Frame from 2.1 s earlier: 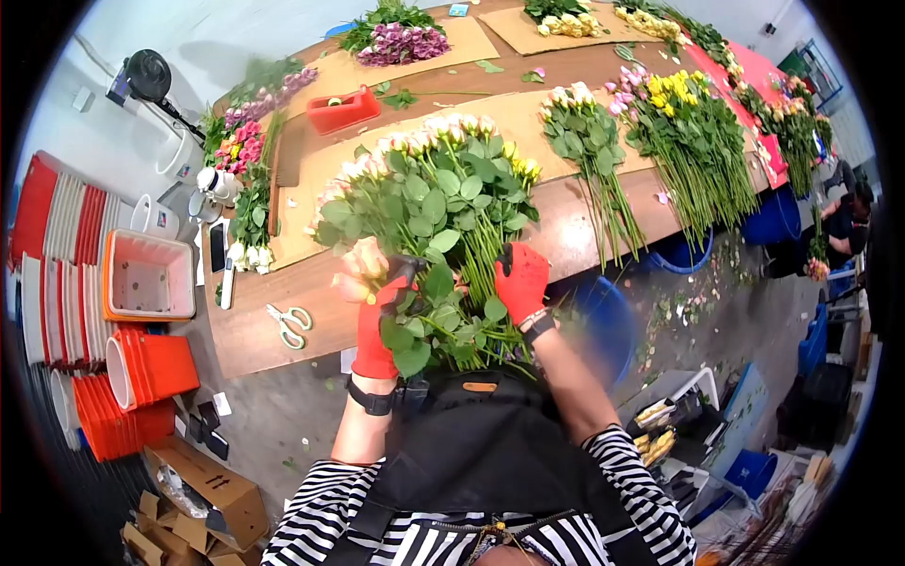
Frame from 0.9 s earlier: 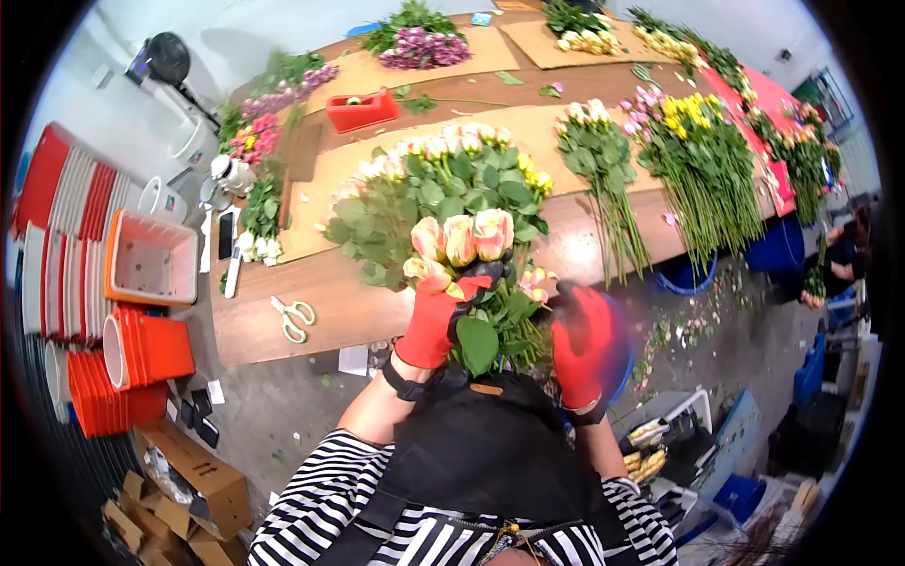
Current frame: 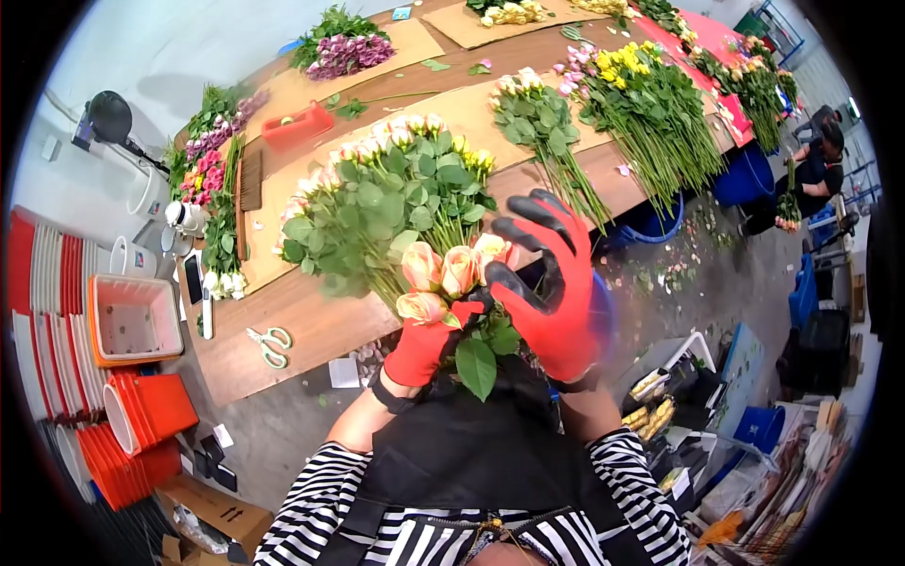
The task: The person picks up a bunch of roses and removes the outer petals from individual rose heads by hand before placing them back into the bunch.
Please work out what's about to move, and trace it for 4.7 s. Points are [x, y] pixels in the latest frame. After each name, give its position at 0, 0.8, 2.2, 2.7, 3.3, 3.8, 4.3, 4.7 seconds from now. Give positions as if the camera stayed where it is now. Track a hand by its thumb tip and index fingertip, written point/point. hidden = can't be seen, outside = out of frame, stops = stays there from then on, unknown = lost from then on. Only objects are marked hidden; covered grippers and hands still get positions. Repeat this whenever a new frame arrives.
bunch of peach roses: [460, 294] [458, 285] [376, 294] [365, 256] [431, 278] [450, 291] [455, 293] [460, 299]
left hand: [476, 315]/[464, 271] [472, 296]/[450, 263] [356, 281]/[366, 263] [371, 262]/[368, 227] [425, 297]/[432, 282] [462, 324]/[465, 303] [468, 328]/[463, 303] [465, 318]/[466, 297]
right hand: [500, 273]/[515, 230] [503, 278]/[518, 249] [464, 249]/[470, 236] [492, 324]/[489, 308] [510, 305]/[519, 267] [487, 272]/[510, 243] [537, 262]/[536, 246] [508, 284]/[529, 263]

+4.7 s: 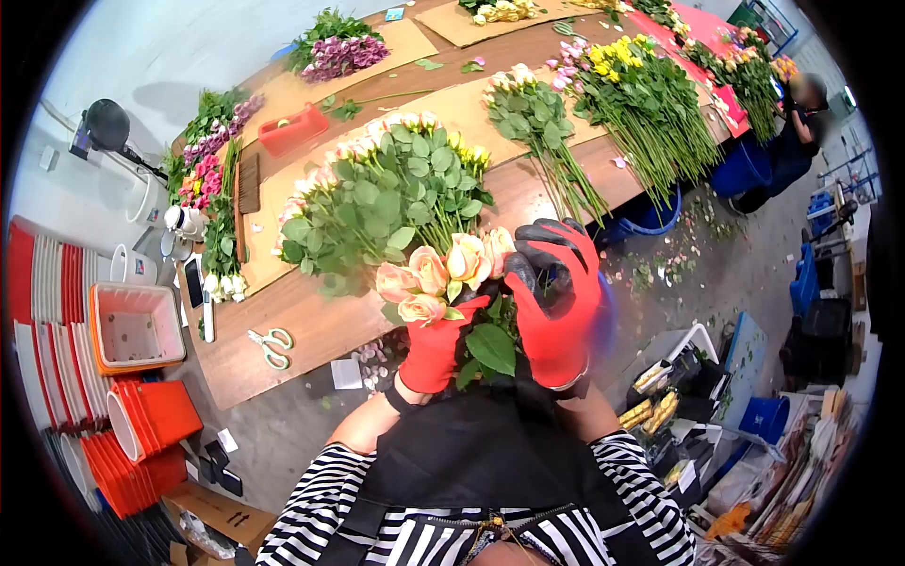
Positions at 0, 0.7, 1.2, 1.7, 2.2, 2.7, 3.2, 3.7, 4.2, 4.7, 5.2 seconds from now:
bunch of peach roses: [458, 290] [451, 285] [454, 286] [455, 282] [463, 281] [469, 282] [461, 285] [470, 280] [480, 280] [481, 288] [474, 285]
left hand: [463, 309]/[464, 288] [471, 311]/[470, 295] [469, 295]/[470, 251] [473, 284]/[474, 242] [483, 316]/[476, 286] [482, 312]/[492, 291] [475, 309]/[477, 284] [477, 306]/[474, 286] [493, 305]/[495, 284] [489, 325]/[494, 294] [481, 313]/[486, 292]
right hand: [505, 270]/[524, 248] [490, 289]/[508, 279] [518, 280]/[519, 239] [516, 250]/[501, 239] [530, 268]/[539, 234] [506, 275]/[508, 233] [508, 265]/[528, 242] [531, 268]/[549, 216] [526, 265]/[524, 244] [538, 280]/[552, 255] [522, 277]/[532, 247]

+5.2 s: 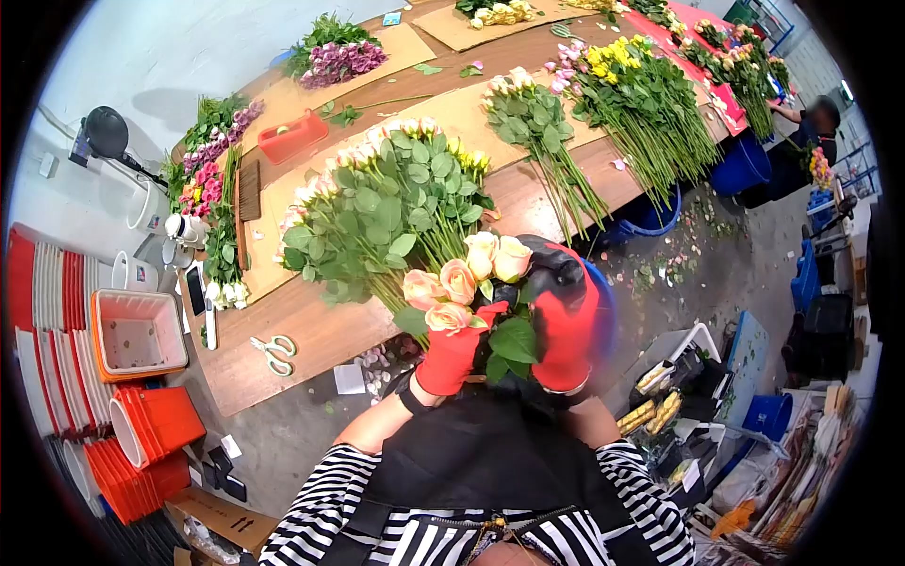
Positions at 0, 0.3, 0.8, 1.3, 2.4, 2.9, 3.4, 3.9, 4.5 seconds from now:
bunch of peach roses: [477, 291] [480, 294] [434, 265] [430, 212] hidden hidden hidden hidden hidden
small bunch of peach roses: hidden hidden hidden hidden hidden [424, 234] [475, 281] [484, 301] [481, 294]
left hand: [483, 319]/[489, 298] [498, 329]/[502, 304] [392, 236]/[416, 213] [362, 230]/[375, 209] [395, 279]/[402, 266] [401, 250]/[402, 223] [459, 292]/[455, 259] [462, 317]/[456, 281] [454, 301]/[466, 284]
right hand: [524, 285]/[534, 255] [545, 279]/[540, 259] [500, 355]/[500, 277] [539, 311]/[535, 282] [469, 251]/[473, 233] [507, 328]/[507, 305] [530, 296]/[537, 257] [504, 279]/[505, 257] [526, 277]/[520, 271]

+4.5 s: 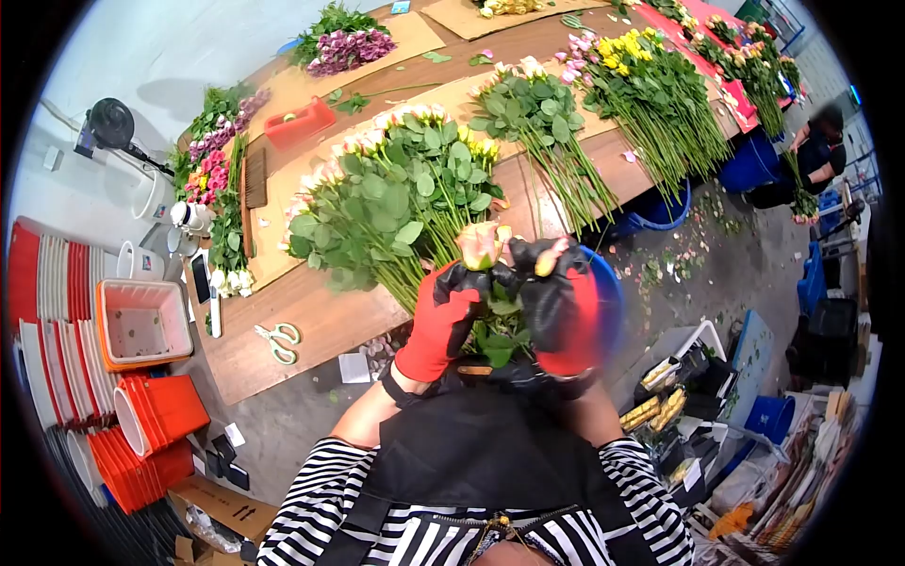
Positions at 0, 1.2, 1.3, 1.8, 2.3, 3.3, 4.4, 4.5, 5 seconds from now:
small bunch of peach roses: [489, 283] [506, 282] [505, 284] [495, 285] [503, 289] [401, 290] [422, 252] [449, 264] [465, 276]
left hand: [461, 290]/[474, 272] [493, 291]/[476, 266] [498, 288]/[479, 271] [502, 292]/[484, 267] [500, 302]/[488, 268] [388, 275]/[396, 253] [419, 260]/[397, 244] [446, 278]/[412, 268] [467, 294]/[455, 273]
right hand: [536, 265]/[530, 260] [556, 277]/[571, 249] [525, 301]/[551, 259] [555, 270]/[553, 250] [527, 279]/[528, 258] [460, 248]/[473, 230] [514, 279]/[524, 242] [506, 274]/[518, 227] [562, 246]/[535, 247]

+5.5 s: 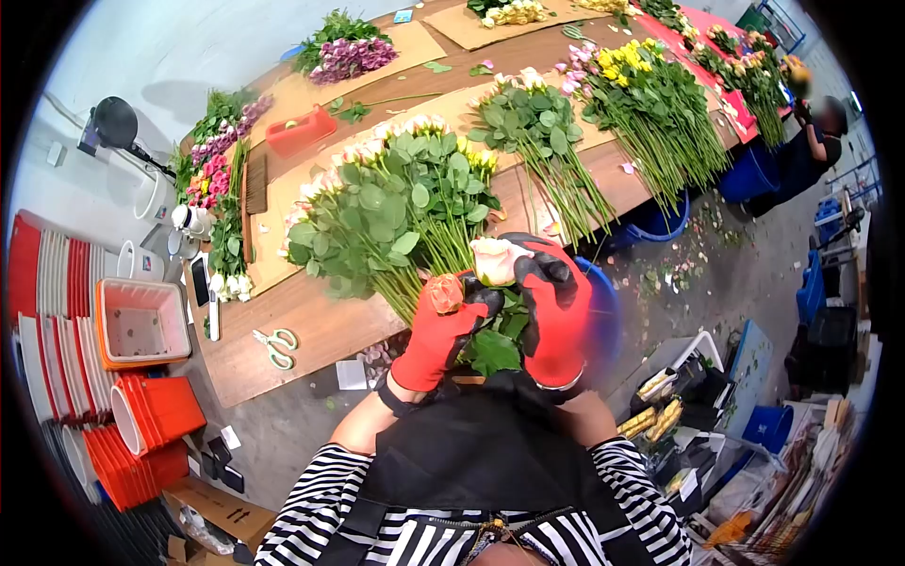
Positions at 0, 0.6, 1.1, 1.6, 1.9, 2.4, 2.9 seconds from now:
small bunch of peach roses: [481, 297] [486, 292] [478, 292] [475, 285] [455, 289] [397, 308] [387, 307]
left hand: [481, 310]/[481, 277] [495, 304]/[479, 270] [490, 303]/[466, 269] [489, 286]/[462, 270] [457, 289]/[436, 256] [385, 288]/[399, 268] [377, 283]/[387, 262]
right hand: [519, 271]/[517, 249] [534, 288]/[544, 248] [539, 266]/[538, 248] [498, 283]/[519, 269] [535, 268]/[542, 256] [459, 250]/[477, 235] [481, 241]/[487, 236]

